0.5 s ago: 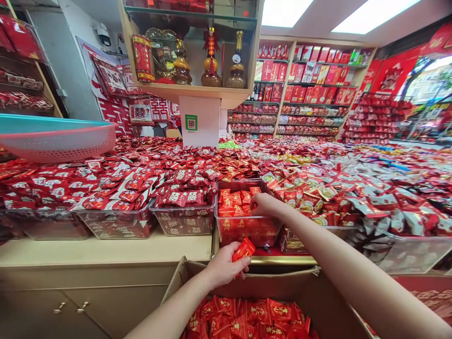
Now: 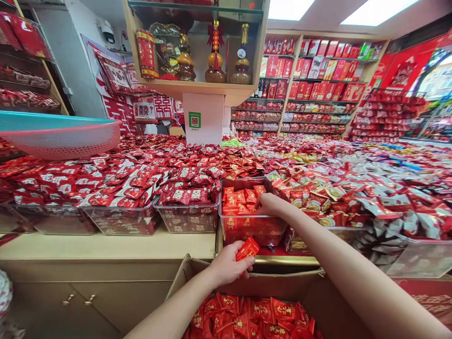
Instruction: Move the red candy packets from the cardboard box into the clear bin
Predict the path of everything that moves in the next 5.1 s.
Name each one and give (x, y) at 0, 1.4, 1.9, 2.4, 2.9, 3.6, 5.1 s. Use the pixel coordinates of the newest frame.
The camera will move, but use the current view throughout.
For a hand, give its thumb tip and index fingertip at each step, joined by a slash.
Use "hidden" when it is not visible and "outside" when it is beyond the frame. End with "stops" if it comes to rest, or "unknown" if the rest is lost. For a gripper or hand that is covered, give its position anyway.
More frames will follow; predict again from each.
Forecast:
red candy packet: (248, 250) (247, 251) (247, 250) (247, 248) (249, 254) (252, 265) (234, 189)
left hand: (254, 257)/(252, 255) (253, 260)/(253, 255) (252, 260)/(252, 255) (253, 259)/(252, 245) (252, 256)/(255, 247) (246, 250)/(251, 240) (253, 270)/(254, 258)
right hand: (257, 213)/(257, 210) (258, 213)/(255, 208) (251, 208)/(254, 209) (250, 214)/(249, 216) (250, 199)/(251, 204) (253, 272)/(249, 266) (232, 188)/(235, 190)

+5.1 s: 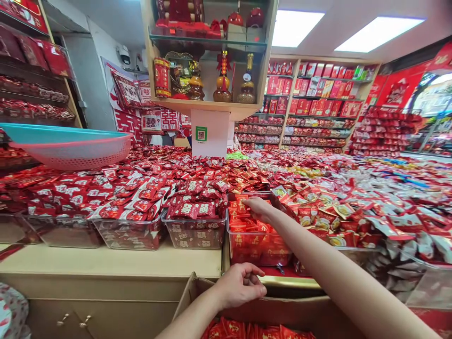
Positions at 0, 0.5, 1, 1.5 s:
right hand: (240, 202)/(244, 204) (240, 203)/(244, 204) (241, 203)/(243, 210) (252, 216)/(250, 213)

